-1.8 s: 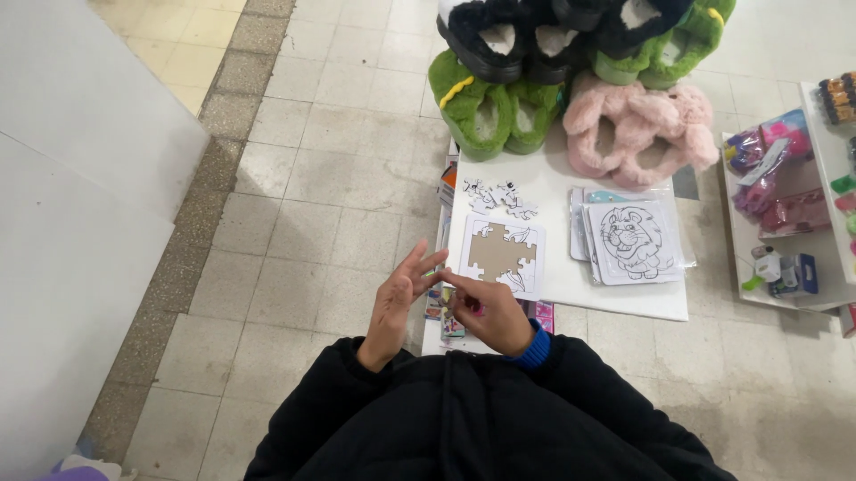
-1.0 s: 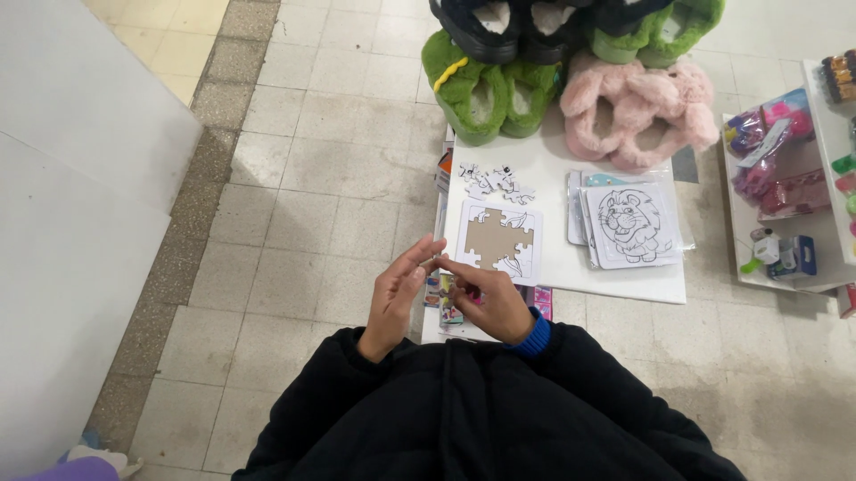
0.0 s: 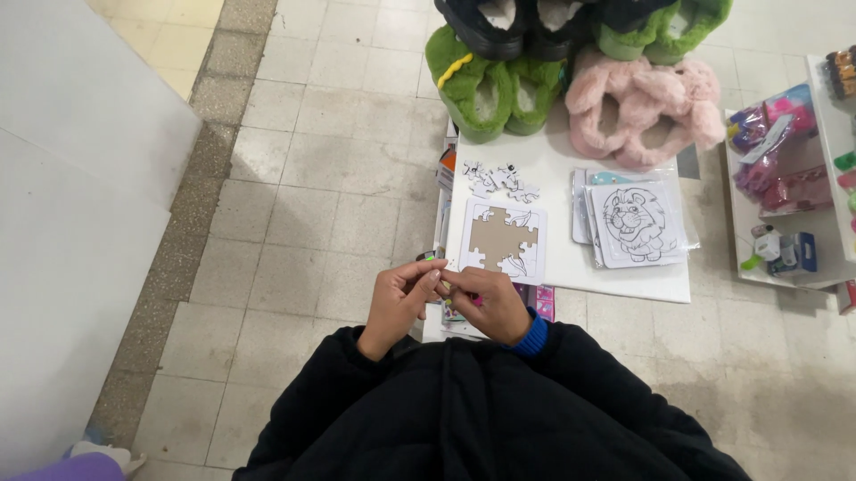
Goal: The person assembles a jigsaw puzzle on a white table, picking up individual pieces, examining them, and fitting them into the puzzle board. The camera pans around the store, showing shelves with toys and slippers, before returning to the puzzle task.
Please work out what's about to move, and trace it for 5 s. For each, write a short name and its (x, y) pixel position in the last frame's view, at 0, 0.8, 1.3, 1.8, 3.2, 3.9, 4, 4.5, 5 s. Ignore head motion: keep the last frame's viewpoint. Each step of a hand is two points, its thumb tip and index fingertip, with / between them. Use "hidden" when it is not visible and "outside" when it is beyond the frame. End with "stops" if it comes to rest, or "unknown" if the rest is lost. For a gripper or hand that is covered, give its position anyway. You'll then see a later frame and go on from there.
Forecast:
black-and-white jigsaw piece: (441, 281) (441, 279) (441, 279) (422, 263) (449, 274) (444, 273) (443, 275) (427, 279) (420, 277)
left hand: (435, 274)/(446, 263) (433, 272)/(444, 261) (434, 272)/(445, 261) (412, 265)/(410, 232) (448, 287)/(443, 271) (441, 287)/(433, 275) (440, 289)/(433, 277) (417, 281)/(416, 275) (410, 279)/(412, 278)
right hand: (453, 290)/(439, 276) (451, 289)/(436, 272) (448, 289)/(436, 271) (453, 291)/(439, 255) (460, 276)/(453, 260) (450, 289)/(445, 255) (448, 290)/(444, 258) (444, 304)/(450, 265) (444, 297)/(449, 295)

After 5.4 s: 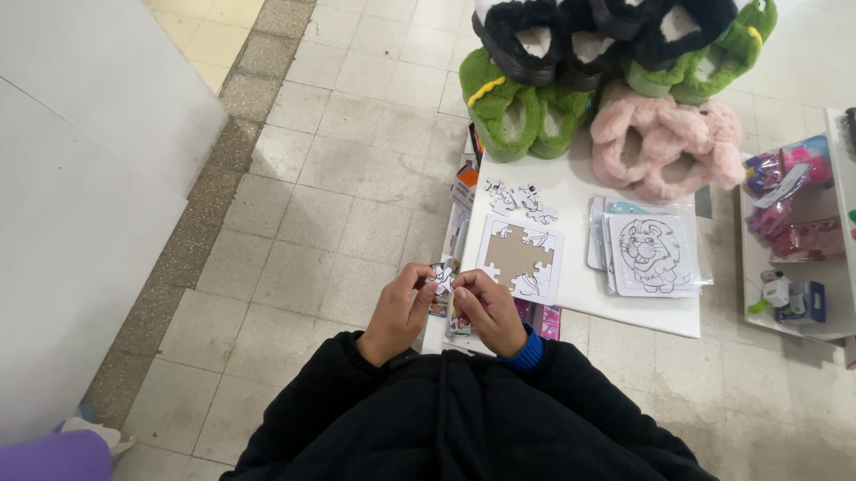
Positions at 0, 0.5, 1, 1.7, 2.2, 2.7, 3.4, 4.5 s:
black-and-white jigsaw piece: (443, 279) (444, 286) (450, 289) (448, 285) (437, 301) (434, 323) (423, 335) (421, 347)
left hand: (435, 284)/(433, 278) (434, 286)/(433, 283) (441, 288)/(439, 286) (439, 286)/(439, 279) (430, 302)/(430, 298) (429, 325)/(426, 323) (427, 341)/(423, 318) (418, 354)/(417, 341)
right hand: (460, 289)/(455, 291) (456, 289)/(453, 292) (461, 290)/(450, 273) (460, 289)/(455, 275) (446, 301)/(445, 304) (442, 325)/(439, 328) (441, 339)/(434, 331) (442, 331)/(433, 328)

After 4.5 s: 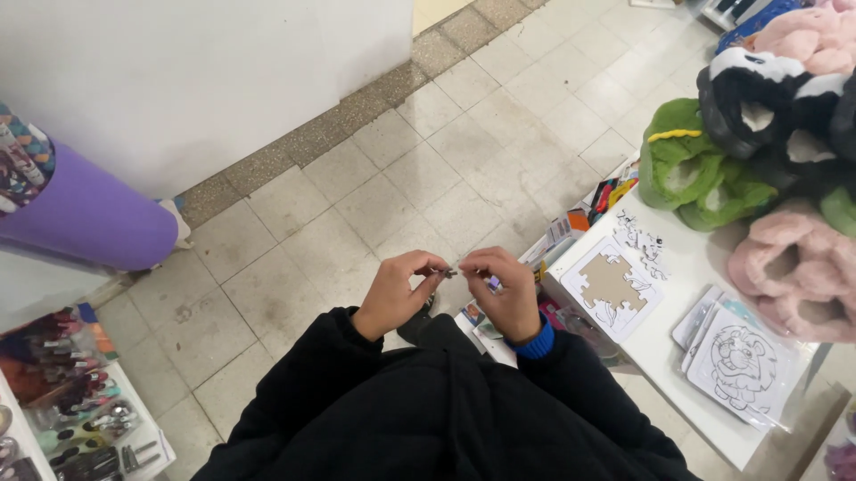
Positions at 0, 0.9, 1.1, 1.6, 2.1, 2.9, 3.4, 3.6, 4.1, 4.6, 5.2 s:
black-and-white jigsaw piece: (447, 273) (424, 285) (428, 291) (454, 297) (480, 303) (446, 268) (426, 247) (388, 226) (381, 218) (409, 242) (442, 242)
left hand: (441, 276)/(446, 266) (448, 295)/(454, 279) (447, 300)/(454, 286) (463, 290)/(461, 281) (476, 305)/(471, 298) (477, 307)/(491, 295) (426, 251)/(424, 249) (382, 225)/(380, 224) (373, 212)/(377, 211) (410, 252)/(414, 234) (401, 259)/(385, 218)
right hand: (473, 271)/(468, 262) (442, 304)/(435, 298) (443, 310)/(431, 305) (467, 304)/(461, 298) (524, 318)/(532, 317) (465, 302)/(463, 295) (435, 249)/(435, 252) (407, 220)/(408, 225) (389, 219)/(389, 229) (416, 237)/(415, 250) (442, 233)/(441, 240)

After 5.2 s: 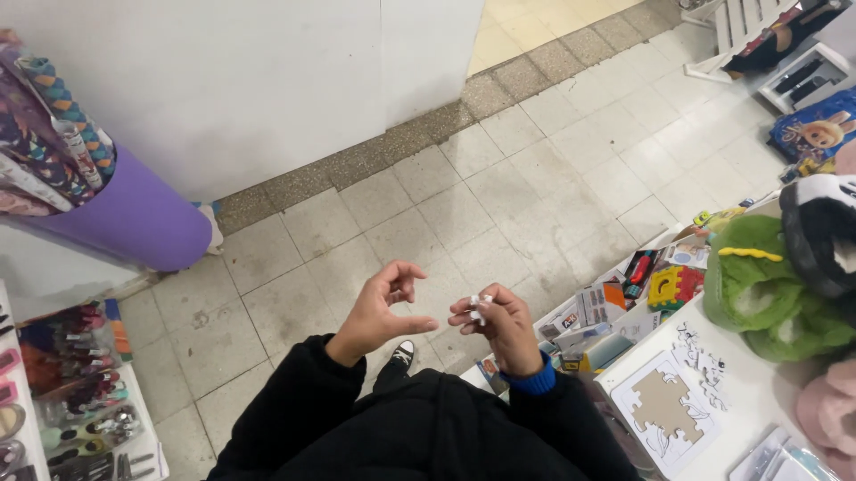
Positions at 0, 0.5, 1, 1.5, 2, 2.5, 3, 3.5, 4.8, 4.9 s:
black-and-white jigsaw piece: (477, 309) (455, 308) (445, 314) (444, 320) (434, 337) (413, 354) (419, 372) (445, 390) outside outside
left hand: (435, 326)/(425, 280) (455, 323)/(454, 316) (444, 307)/(439, 315) (436, 309)/(440, 312) (426, 334)/(427, 334) (403, 362)/(403, 358) (405, 364)/(413, 365) (435, 398)/(431, 399) outside outside
right hand: (479, 300)/(477, 306) (460, 309)/(457, 311) (450, 317)/(441, 330) (456, 319)/(448, 342) (442, 325)/(439, 353) (421, 341)/(417, 365) (434, 365)/(433, 392) (451, 368)/(449, 389) (531, 469)/outside (544, 473)/outside

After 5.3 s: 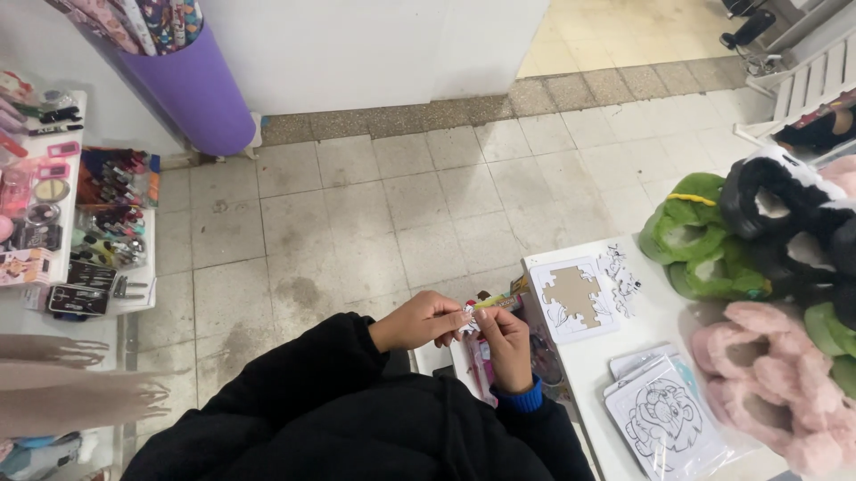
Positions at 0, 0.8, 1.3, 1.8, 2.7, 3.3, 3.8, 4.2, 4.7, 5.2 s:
black-and-white jigsaw piece: (469, 317) (466, 320) (465, 325) (467, 333) (454, 322) (459, 316) (446, 318) (435, 323) (438, 305) (437, 301)
left hand: (467, 317)/(461, 338) (462, 317)/(463, 314) (462, 321)/(466, 318) (463, 333)/(463, 332) (445, 315)/(451, 315) (452, 328)/(451, 315) (440, 321)/(440, 315) (433, 323)/(429, 322) (434, 294)/(433, 308) (430, 296)/(430, 303)
right hand: (479, 316)/(468, 321) (474, 323)/(470, 310) (478, 327)/(472, 319) (472, 337)/(467, 332) (466, 330)/(460, 320) (468, 327)/(463, 311) (464, 321)/(455, 310) (449, 318)/(440, 329) (453, 307)/(446, 325) (451, 306)/(446, 307)

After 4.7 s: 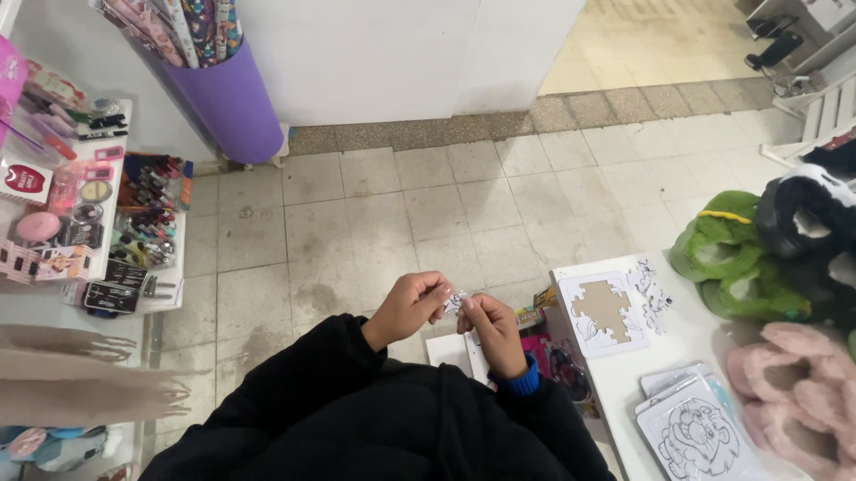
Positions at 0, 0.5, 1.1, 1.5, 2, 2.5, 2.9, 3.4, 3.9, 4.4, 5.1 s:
left hand: (450, 289)/(448, 303) (446, 289)/(446, 297) (465, 307)/(453, 333) (468, 299)/(458, 322) (459, 299)/(460, 307) (460, 304)/(465, 296) (455, 312)/(465, 296) (461, 321)/(470, 298) (459, 322)/(468, 306) (455, 307)/(460, 303) (455, 303)/(460, 291)
right hand: (468, 302)/(461, 321) (466, 302)/(461, 303) (475, 305)/(467, 321) (467, 314)/(463, 329) (461, 316)/(456, 326) (465, 314)/(460, 332) (471, 305)/(461, 323) (476, 307)/(466, 326) (466, 313)/(460, 330) (461, 317)/(456, 326) (470, 309)/(463, 316)

